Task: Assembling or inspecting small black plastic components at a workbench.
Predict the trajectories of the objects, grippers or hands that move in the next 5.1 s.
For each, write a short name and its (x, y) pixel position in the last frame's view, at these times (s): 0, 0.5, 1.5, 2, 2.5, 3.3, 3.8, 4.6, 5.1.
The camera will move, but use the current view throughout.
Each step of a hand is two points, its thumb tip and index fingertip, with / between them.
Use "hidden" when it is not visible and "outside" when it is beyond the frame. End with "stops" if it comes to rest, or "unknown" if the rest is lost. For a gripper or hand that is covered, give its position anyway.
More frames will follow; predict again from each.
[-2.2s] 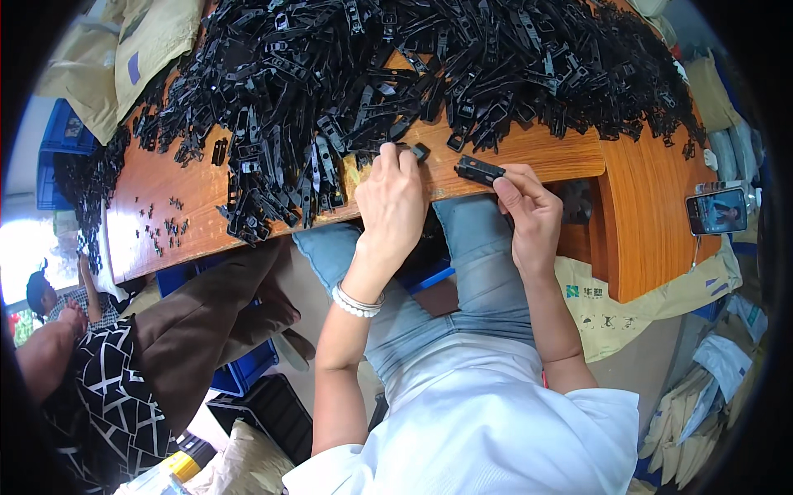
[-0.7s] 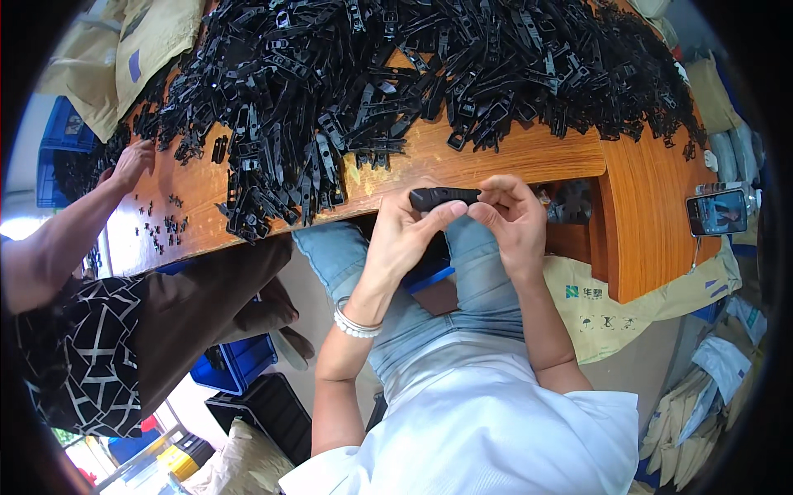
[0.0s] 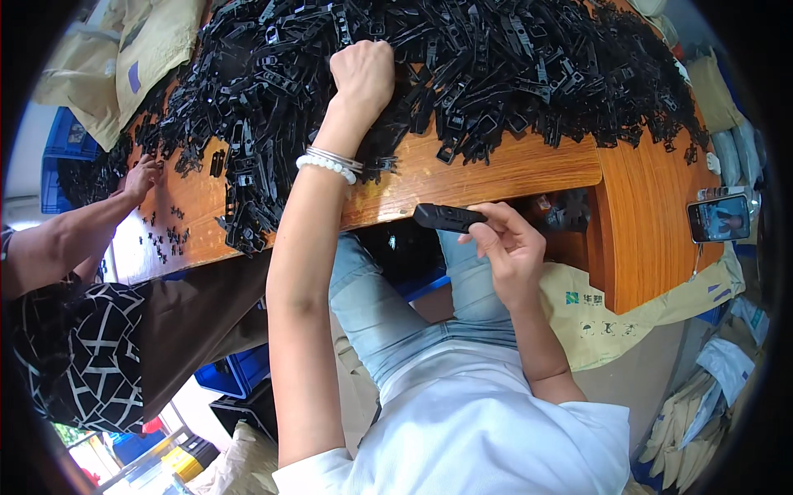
small black plastic latch piece: (471, 222) (447, 191) hidden hidden hidden hidden hidden hidden hidden
black plastic lever: (444, 218) (421, 189) (423, 211) (417, 262) hidden hidden hidden hidden hidden
long black plastic housing: hidden (341, 60) (420, 204) (416, 259) hidden hidden hidden hidden hidden
small black plastic latch piece: (218, 163) (218, 163) (218, 163) (211, 154) (204, 147) (408, 201) (488, 206) (513, 156) (495, 210)
black plastic frame clip: hidden hidden hidden hidden hidden (553, 144) (553, 144) (535, 153) (501, 203)
left hand: (381, 67)/(368, 64) (331, 64)/(339, 56) (423, 230)/(425, 194) (249, 163)/(250, 158) (215, 151)/(204, 154) (422, 220)/(399, 221) (491, 226)/(487, 218) (517, 175)/(506, 170) (482, 183)/(513, 183)
right hand: (474, 225)/(471, 206) (447, 195)/(446, 179) (445, 214)/(441, 184) (439, 259)/(428, 242) (547, 165)/(546, 156) (555, 149)/(561, 146) (560, 152)/(564, 152) (551, 158)/(546, 155) (528, 196)/(519, 192)

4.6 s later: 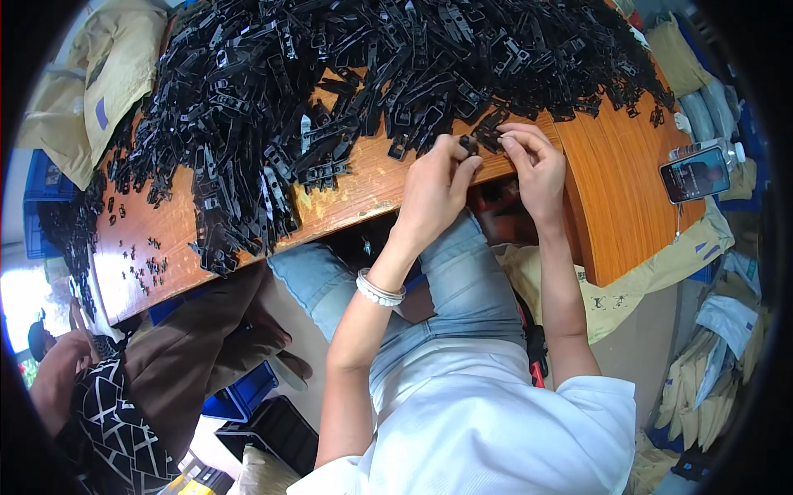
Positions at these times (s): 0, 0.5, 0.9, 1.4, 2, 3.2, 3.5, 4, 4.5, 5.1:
small black plastic latch piece: (467, 145) (446, 202) (432, 205) (387, 213) (378, 223) (389, 233) (401, 218) (391, 194) hidden hidden
black plastic frame clip: (491, 139) (458, 192) (449, 204) (405, 209) hidden hidden hidden hidden hidden hidden
black plastic lever: hidden hidden hidden (349, 184) (373, 226) (374, 241) (383, 226) (387, 200) (359, 242) (368, 243)
long black plastic housing: hidden hidden hidden hidden hidden hidden (343, 91) (334, 175) (331, 222) (358, 223)
left hand: (474, 163)/(462, 160) (435, 176)/(470, 171) (427, 197)/(426, 177) (334, 203)/(330, 199) (397, 223)/(394, 227) (320, 64)/(315, 68) (315, 79)/(303, 77) (329, 188)/(318, 167) (328, 236)/(329, 200) (373, 259)/(353, 214)
right hand: (508, 141)/(502, 139) (484, 181)/(474, 179) (454, 217)/(451, 195) (423, 209)/(420, 203) (404, 220)/(404, 202) (403, 235)/(394, 229) (409, 222)/(403, 214) (423, 191)/(404, 180) (388, 225)/(376, 220) (380, 231)/(379, 206)

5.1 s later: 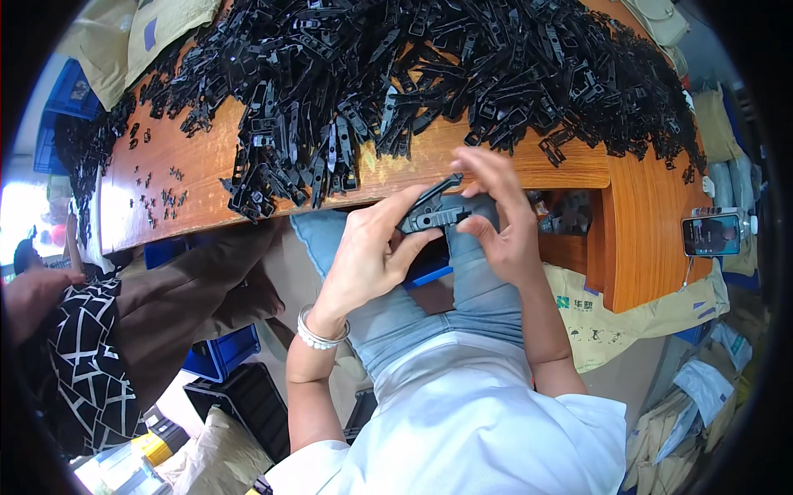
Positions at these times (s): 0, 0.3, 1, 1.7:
long black plastic housing: (432, 194) (428, 212) hidden hidden
left hand: (434, 235)/(427, 185) (432, 237)/(428, 198) (205, 129)/(205, 125) (203, 126)/(202, 122)
right hand: (458, 206)/(458, 183) (453, 217)/(451, 186) (447, 242)/(438, 229) (466, 243)/(459, 236)

